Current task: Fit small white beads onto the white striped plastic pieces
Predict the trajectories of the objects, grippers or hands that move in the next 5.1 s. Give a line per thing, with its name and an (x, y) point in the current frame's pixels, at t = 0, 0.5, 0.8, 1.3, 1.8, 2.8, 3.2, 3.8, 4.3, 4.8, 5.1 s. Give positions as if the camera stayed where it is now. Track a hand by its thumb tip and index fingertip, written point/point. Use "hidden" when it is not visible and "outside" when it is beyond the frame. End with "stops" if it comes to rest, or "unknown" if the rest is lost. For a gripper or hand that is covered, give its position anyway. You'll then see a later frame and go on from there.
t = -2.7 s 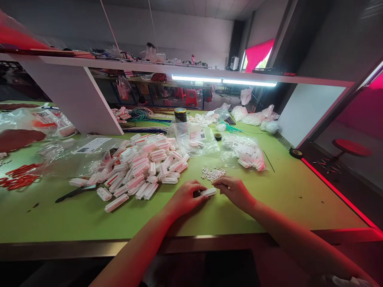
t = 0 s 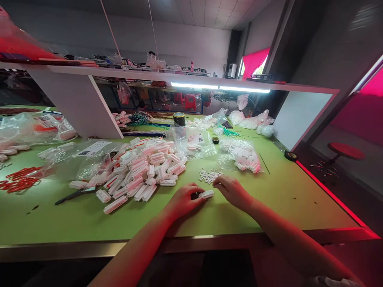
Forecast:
right hand: (217, 184)/(215, 188) (212, 188)/(210, 192) (213, 188)/(211, 192) (214, 190)/(211, 193) (214, 196)/(212, 198) (217, 186)/(216, 189) (214, 189)/(209, 192) (213, 195)/(208, 195) (212, 195)/(206, 193) (212, 200)/(204, 193) (220, 183)/(219, 185)

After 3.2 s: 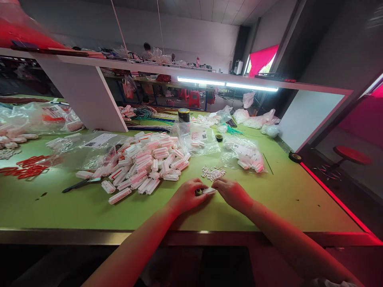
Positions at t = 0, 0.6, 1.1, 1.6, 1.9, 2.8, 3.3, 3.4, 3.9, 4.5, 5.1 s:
right hand: (216, 187)/(212, 189) (215, 192)/(210, 192) (214, 192)/(208, 190) (214, 197)/(206, 190) (222, 181)/(221, 183) (213, 185)/(212, 189) (215, 189)/(212, 192) (216, 189)/(210, 191) (223, 177)/(221, 179) (218, 180)/(216, 182) (215, 185)/(213, 189)

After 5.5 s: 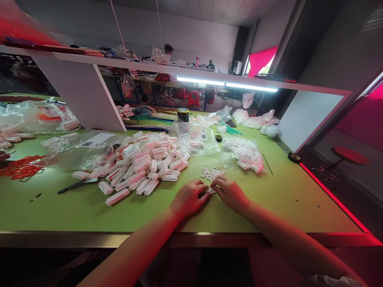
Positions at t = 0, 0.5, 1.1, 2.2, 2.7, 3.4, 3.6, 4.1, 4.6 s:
left hand: (209, 193)/(208, 193) (210, 193)/(208, 193) (209, 193)/(213, 186) (205, 191)/(208, 187) (207, 192)/(208, 187) (208, 193)/(207, 195) (210, 193)/(208, 191) stops
right hand: (214, 186)/(211, 190) (215, 189)/(213, 192) (221, 178)/(218, 180) (224, 179)/(222, 181) (216, 181)/(214, 185) (211, 191)/(210, 193) (216, 184)/(212, 184) (221, 181)/(220, 184) (219, 181)/(218, 184)

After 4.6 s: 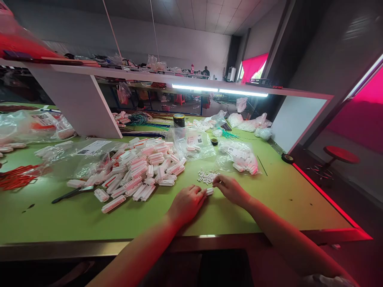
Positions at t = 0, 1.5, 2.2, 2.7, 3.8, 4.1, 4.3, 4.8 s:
left hand: (205, 195)/(205, 194) (206, 195)/(208, 189) (205, 195)/(206, 193) (206, 195)/(207, 192) (206, 194)/(207, 183) stops

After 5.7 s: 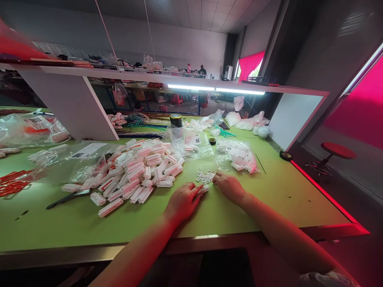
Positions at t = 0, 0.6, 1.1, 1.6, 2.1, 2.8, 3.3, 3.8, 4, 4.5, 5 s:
left hand: (202, 193)/(204, 186) (201, 193)/(203, 189) (203, 192)/(203, 191) (203, 193)/(206, 188) (201, 194)/(207, 189) (201, 194)/(202, 192) (202, 193)/(201, 193) (202, 193)/(202, 193) (203, 193)/(201, 194) (202, 193)/(204, 187) (202, 193)/(202, 193)
right hand: (216, 181)/(215, 184) (213, 181)/(212, 185) (207, 188)/(207, 191) (214, 178)/(211, 179) (216, 178)/(216, 181) (208, 184)/(207, 186) (206, 186)/(205, 190) (207, 187)/(205, 191) (206, 188)/(205, 191) (214, 180)/(208, 180) (218, 178)/(217, 181)

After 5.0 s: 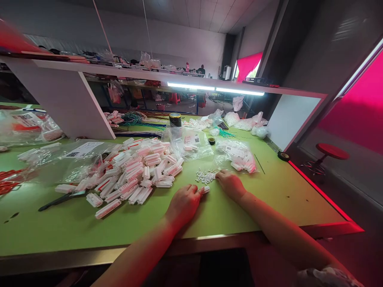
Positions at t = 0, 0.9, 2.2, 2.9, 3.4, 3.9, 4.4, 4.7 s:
left hand: (202, 193)/(202, 193) (204, 193)/(202, 192) (202, 193)/(204, 185) (204, 192)/(202, 192) (201, 194)/(208, 189) (201, 194)/(204, 185) (192, 192)/(206, 185) (198, 195)/(201, 191)
right hand: (217, 178)/(217, 181) (212, 187)/(211, 190) (216, 178)/(214, 182) (212, 187)/(209, 191) (215, 176)/(214, 178) (219, 176)/(217, 177) (218, 176)/(217, 178) (219, 178)/(217, 180)

